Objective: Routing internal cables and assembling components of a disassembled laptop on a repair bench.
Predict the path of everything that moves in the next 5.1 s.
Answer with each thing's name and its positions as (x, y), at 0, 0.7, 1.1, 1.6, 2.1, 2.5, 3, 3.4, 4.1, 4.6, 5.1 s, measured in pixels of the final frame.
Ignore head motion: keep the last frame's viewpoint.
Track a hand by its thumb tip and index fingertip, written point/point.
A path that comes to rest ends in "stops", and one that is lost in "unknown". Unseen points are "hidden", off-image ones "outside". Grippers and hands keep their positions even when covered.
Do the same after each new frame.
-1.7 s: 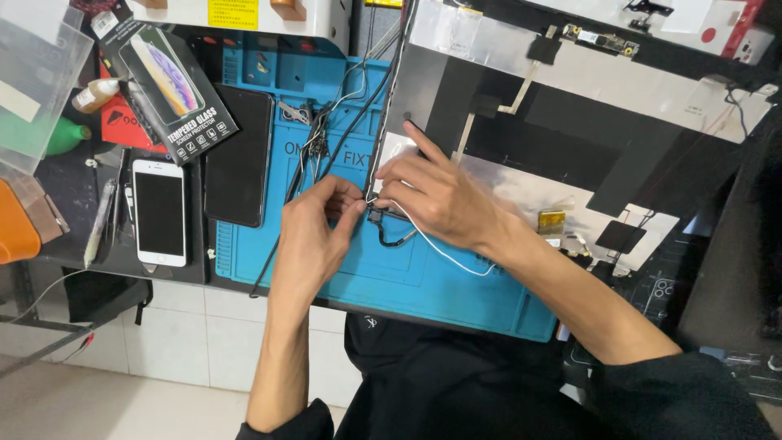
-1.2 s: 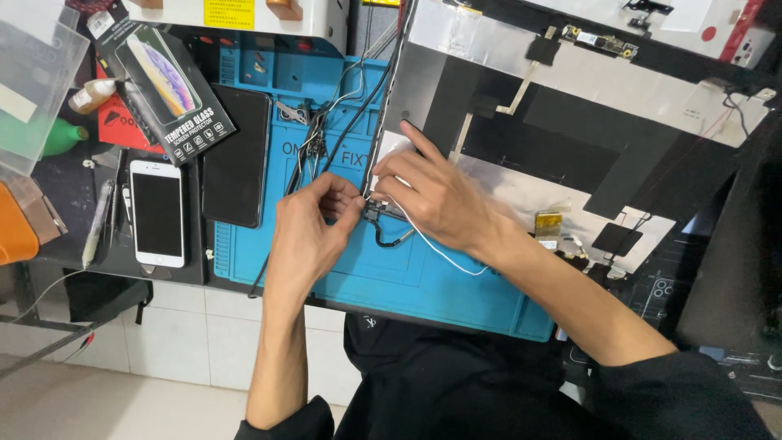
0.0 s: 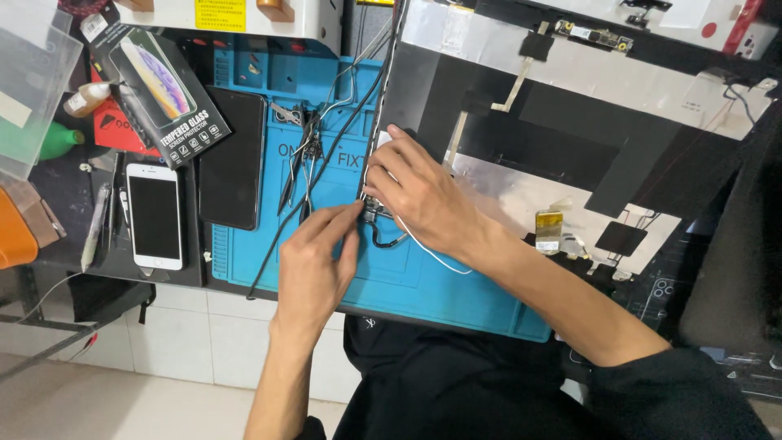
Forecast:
thin white antenna wire: (433, 254) (426, 260) (430, 262) (438, 257) (441, 258) (447, 253) (459, 249) (464, 245) (456, 257) stops
left hand: (353, 228)/(361, 203) (360, 232)/(359, 204) (360, 239)/(362, 202) (347, 237)/(360, 204) (345, 240)/(362, 204) (351, 247)/(360, 210) (353, 257)/(367, 207) (357, 260)/(370, 207) (359, 259)/(359, 243) (333, 250)/(354, 215) (350, 253)/(366, 207)
right hand: (369, 194)/(373, 183) (381, 195)/(369, 178) (389, 196)/(373, 181) (375, 200)/(377, 191) (381, 205)/(381, 190) (385, 206)/(383, 193) (389, 225)/(395, 213) (389, 226)/(398, 214) (392, 238)/(398, 225) (387, 236)/(394, 224) (387, 235)/(392, 221)

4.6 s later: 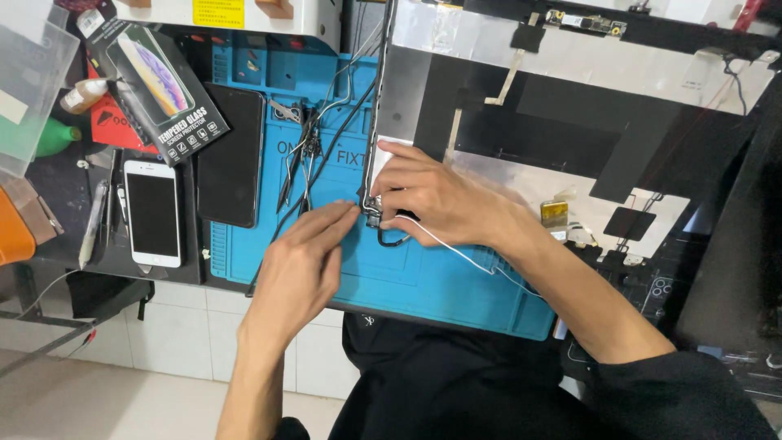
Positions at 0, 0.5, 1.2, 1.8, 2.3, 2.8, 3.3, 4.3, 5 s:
thin white antenna wire: (455, 251) (456, 251) (457, 252) (446, 247) (441, 251) (441, 247) (447, 247) (464, 233) (465, 247)
left hand: (332, 245)/(354, 210) (350, 249)/(366, 203) (343, 247)/(364, 210) (345, 245)/(361, 204) (345, 246)/(361, 206) (345, 245)/(365, 201) (346, 245)/(365, 204) (341, 237)/(357, 202) (343, 245)/(360, 200)
right hand: (388, 232)/(394, 220) (387, 230)/(392, 216) (386, 228)/(394, 218) (378, 203)/(380, 190) (378, 195)/(380, 184) (377, 196)/(379, 183) (377, 195)/(380, 179) (384, 229)/(389, 215) (406, 232)/(400, 224)

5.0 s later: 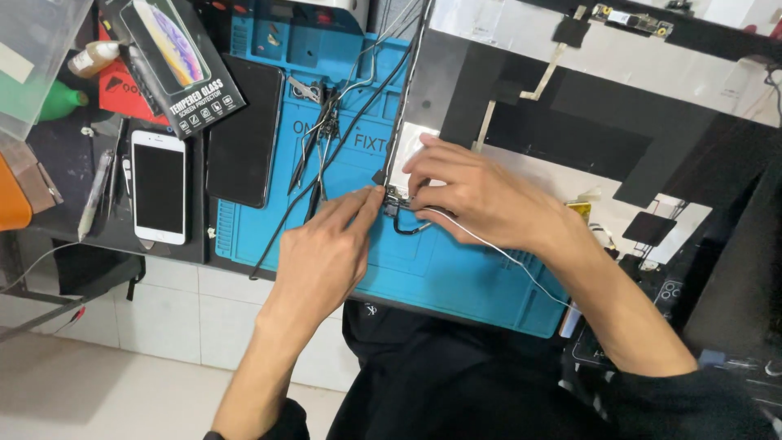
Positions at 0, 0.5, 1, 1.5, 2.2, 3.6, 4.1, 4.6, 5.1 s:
thin white antenna wire: (483, 242) (494, 264) (474, 272) (446, 294) (440, 305) (446, 312) (441, 308) stops
left hand: (358, 234)/(378, 189) (360, 238)/(377, 189) (361, 235)/(376, 189) (363, 235)/(377, 188) (371, 229)/(379, 191) (379, 179)/(375, 158) (380, 180)/(376, 165) stops
right hand: (423, 224)/(418, 215) (435, 219)/(435, 209) (424, 250)/(423, 240) (415, 275)/(416, 268) (457, 298)/(424, 267) (496, 250)/(484, 234) (412, 211)/(394, 167) (407, 210)/(390, 166) (406, 208)/(395, 158)

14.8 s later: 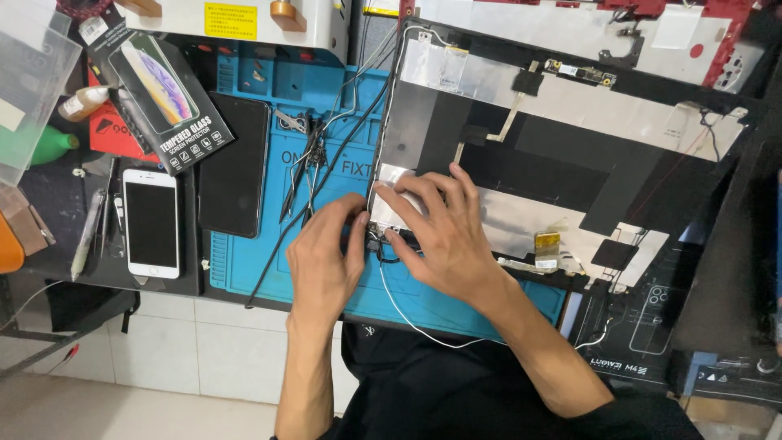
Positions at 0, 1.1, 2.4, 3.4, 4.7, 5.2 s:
right hand: (390, 237)/(379, 188) (390, 238)/(376, 197) (389, 236)/(380, 204) (388, 238)/(375, 195) (388, 236)/(377, 199) (387, 235)/(380, 199)

